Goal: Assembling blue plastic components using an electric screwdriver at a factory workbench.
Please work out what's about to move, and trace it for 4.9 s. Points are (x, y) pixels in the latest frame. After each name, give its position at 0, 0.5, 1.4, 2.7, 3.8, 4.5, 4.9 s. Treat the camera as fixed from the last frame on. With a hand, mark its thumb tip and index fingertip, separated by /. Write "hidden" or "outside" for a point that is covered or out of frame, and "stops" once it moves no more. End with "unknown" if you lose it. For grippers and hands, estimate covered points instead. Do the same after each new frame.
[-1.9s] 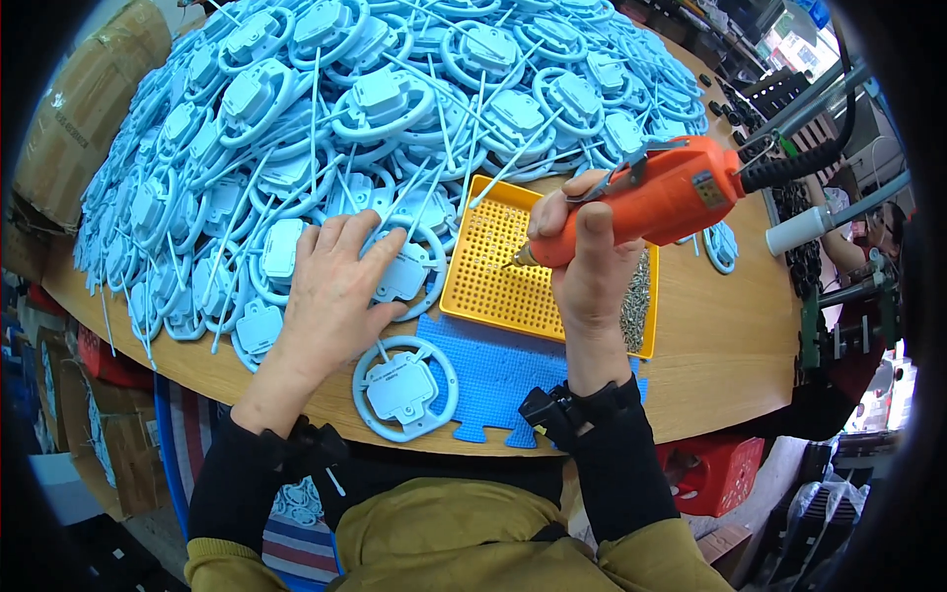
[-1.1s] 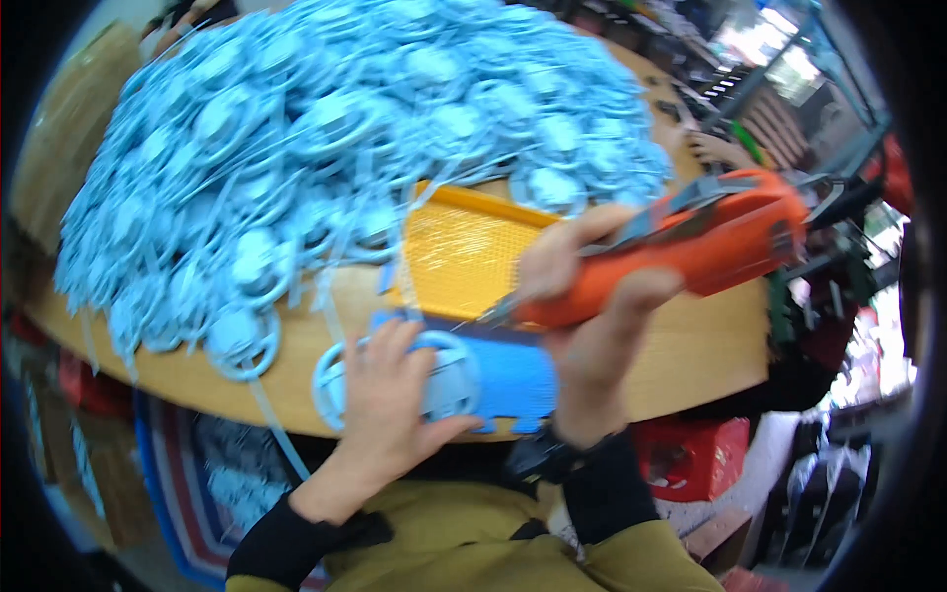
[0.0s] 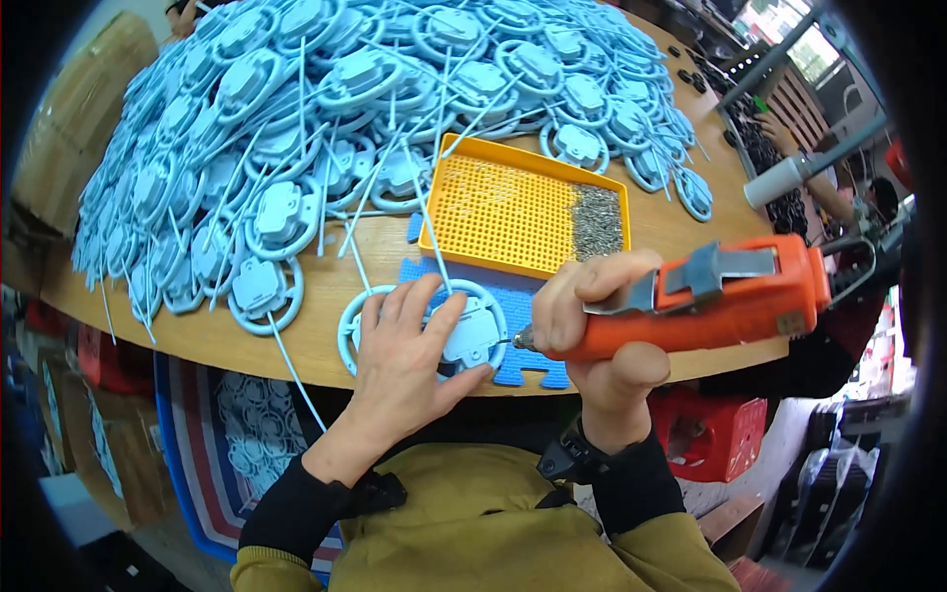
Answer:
orange electric screwdriver: (692, 303) (655, 346) (611, 248) (584, 127) (513, 258) (598, 124) (571, 124)
blue toy steering wheel with antenna: (376, 330) (376, 330) (221, 391) hidden hidden hidden hidden
blue toy steering wheel with antenna: (463, 329) (464, 330) (280, 380) hidden hidden hidden hidden
blue toy steering wheel with antenna: (263, 290) (263, 290) (263, 290) (419, 336) (436, 341) (278, 317) (282, 322)
left hand: (477, 370)/(458, 300) (481, 370)/(463, 307) (309, 404)/(255, 362) (433, 371)/(396, 308) (458, 353)/(437, 297) (299, 309)/(266, 246) (273, 253)/(272, 190)
right hand: (667, 380)/(579, 279) (592, 460)/(552, 330) (653, 291)/(562, 222) (539, 132)/(524, 126) (424, 313)/(454, 235) (547, 132)/(532, 119) (521, 134)/(508, 126)

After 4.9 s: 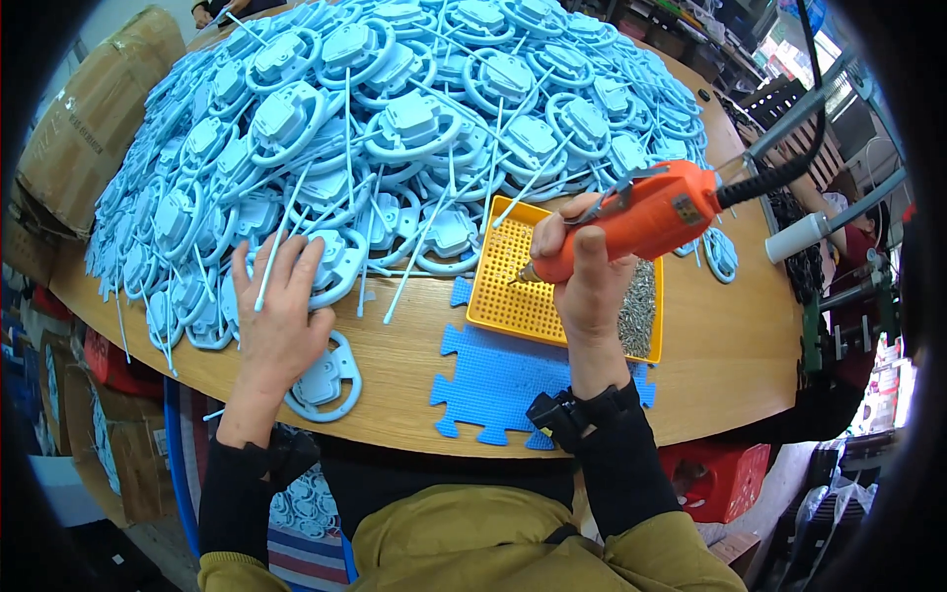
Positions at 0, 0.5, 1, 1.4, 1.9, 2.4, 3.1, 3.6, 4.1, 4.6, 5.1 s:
orange electric screwdriver: (633, 222) (670, 233) (669, 387) (659, 389) (651, 356) (635, 218) (657, 225) (647, 367) (627, 375) (671, 314) (641, 205)
blue toy steering wheel with antenna: (320, 376) (320, 376) (320, 376) (320, 376) (320, 376) (257, 436) hidden hidden hidden hidden hidden
blue toy steering wheel with antenna: (323, 263) (480, 403) (492, 390) (494, 388) (484, 391) (357, 474) hidden hidden hidden hidden hidden
blue toy steering wheel with antenna: (241, 300) (241, 300) (241, 300) (241, 300) (241, 300) (241, 300) (263, 333) (461, 407) (464, 404) (399, 430) hidden
left hand: (311, 305)/(313, 242) (480, 439)/(503, 413) (502, 425)/(497, 372) (502, 421)/(498, 374) (491, 423)/(489, 361) (372, 511)/(362, 471) (287, 359)/(240, 316) (473, 441)/(461, 384) (478, 435)/(467, 385) (409, 448)/(397, 407) (315, 302)/(294, 258)
right hand: (589, 233)/(568, 210) (629, 238)/(602, 211) (628, 447)/(584, 357) (603, 449)/(577, 359) (636, 421)/(576, 342) (594, 217)/(578, 196) (636, 228)/(603, 196) (625, 434)/(557, 336) (568, 438)/(538, 348) (643, 381)/(578, 304) (605, 209)/(585, 192)

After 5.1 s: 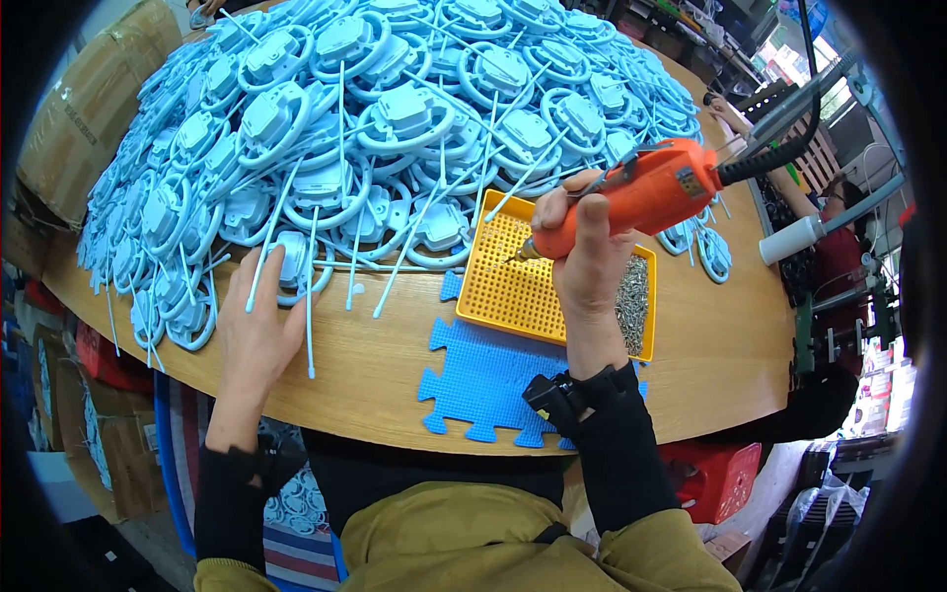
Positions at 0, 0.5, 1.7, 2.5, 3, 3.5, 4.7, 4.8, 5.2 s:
orange electric screwdriver: (633, 197) (641, 191) (665, 363) (639, 334) (610, 317) (655, 327) (672, 214) (664, 208) (655, 204)
blue toy steering wheel with antenna: (294, 263) (293, 260) (482, 401) (453, 419) hidden hidden hidden hidden hidden
blue toy steering wheel with antenna: (163, 218) (163, 218) (163, 218) (163, 218) (163, 218) (179, 208) (429, 376) stops
blue toy steering wheel with antenna: (271, 120) (271, 120) (271, 120) (271, 120) (271, 120) (271, 120) (266, 164) (270, 168) (306, 272)
left hand: (299, 295)/(277, 251) (296, 283)/(270, 258) (477, 421)/(483, 343) (456, 445)/(464, 378) (197, 341)/(144, 285) (201, 233)/(187, 207) (280, 205)/(255, 128) (278, 213)/(258, 133) (306, 327)/(285, 219)
right hand: (596, 200)/(575, 183) (600, 195)/(581, 175) (604, 438)/(560, 321) (632, 375)/(575, 312) (591, 370)/(552, 286) (629, 379)/(590, 302) (642, 219)/(617, 194) (638, 205)/(612, 184) (624, 202)/(602, 190)

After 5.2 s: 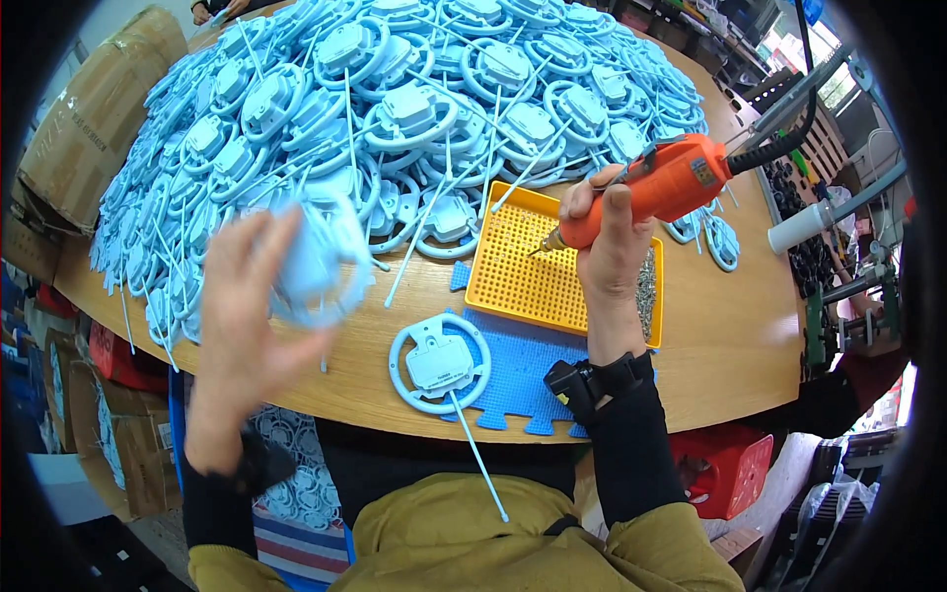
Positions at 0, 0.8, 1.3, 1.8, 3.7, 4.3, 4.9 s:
orange electric screwdriver: (651, 189) (695, 276) (642, 317) (679, 347) (674, 201) (656, 192) (676, 236)
blue toy steering wheel with antenna: (440, 363) (440, 363) (440, 363) (440, 363) (368, 363) (449, 368) (446, 349)
blue toy steering wheel with antenna: (315, 263) (496, 382) (496, 384) (496, 386) (535, 396) stops
left hand: (317, 318)/(294, 214) (503, 419)/(506, 357) unknown
right hand: (620, 189)/(599, 179) (719, 311)/(632, 233) (592, 369)/(552, 299) (717, 412)/(609, 321) (648, 207)/(618, 181) (626, 196)/(606, 180) (680, 268)/(607, 203)

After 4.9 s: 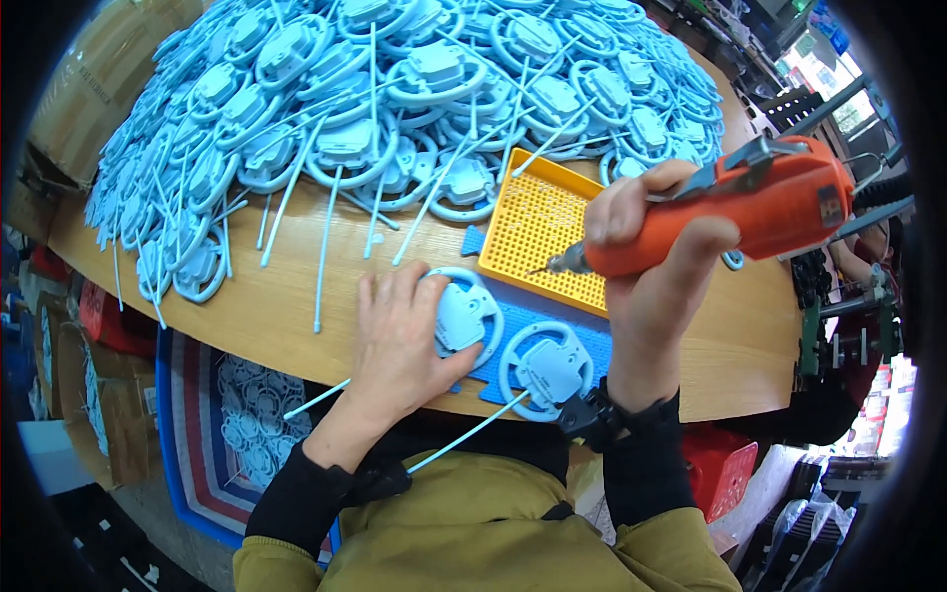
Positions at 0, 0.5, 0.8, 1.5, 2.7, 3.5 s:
orange electric screwdriver: (725, 210) (618, 222) (594, 212) (674, 279) (689, 296) (734, 222)
left hand: (468, 344)/(445, 281) (475, 345)/(448, 293) (468, 342)/(440, 290) (214, 248)/(177, 183) (351, 363)/(357, 320) (362, 355)/(354, 281)
right hand: (732, 239)/(655, 172) (551, 281)/(524, 218) (514, 264)/(507, 218) (664, 330)/(611, 246) (680, 344)/(624, 261) (723, 234)/(678, 187)

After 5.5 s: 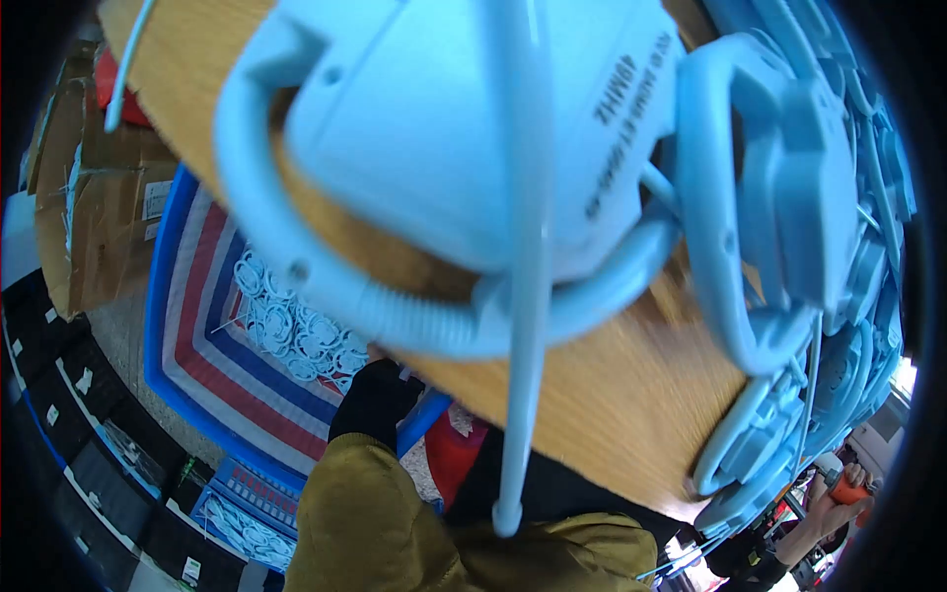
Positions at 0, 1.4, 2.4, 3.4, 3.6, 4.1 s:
blue toy steering wheel with antenna: hidden (598, 522) (765, 488) stops
small blue battery cover: hidden hidden hidden hidden (735, 578) (778, 504)
left hand: (406, 336)/(398, 312) outside (731, 575)/(721, 564) (153, 187)/(187, 25) (719, 576)/(765, 564) (755, 521)/(778, 513)

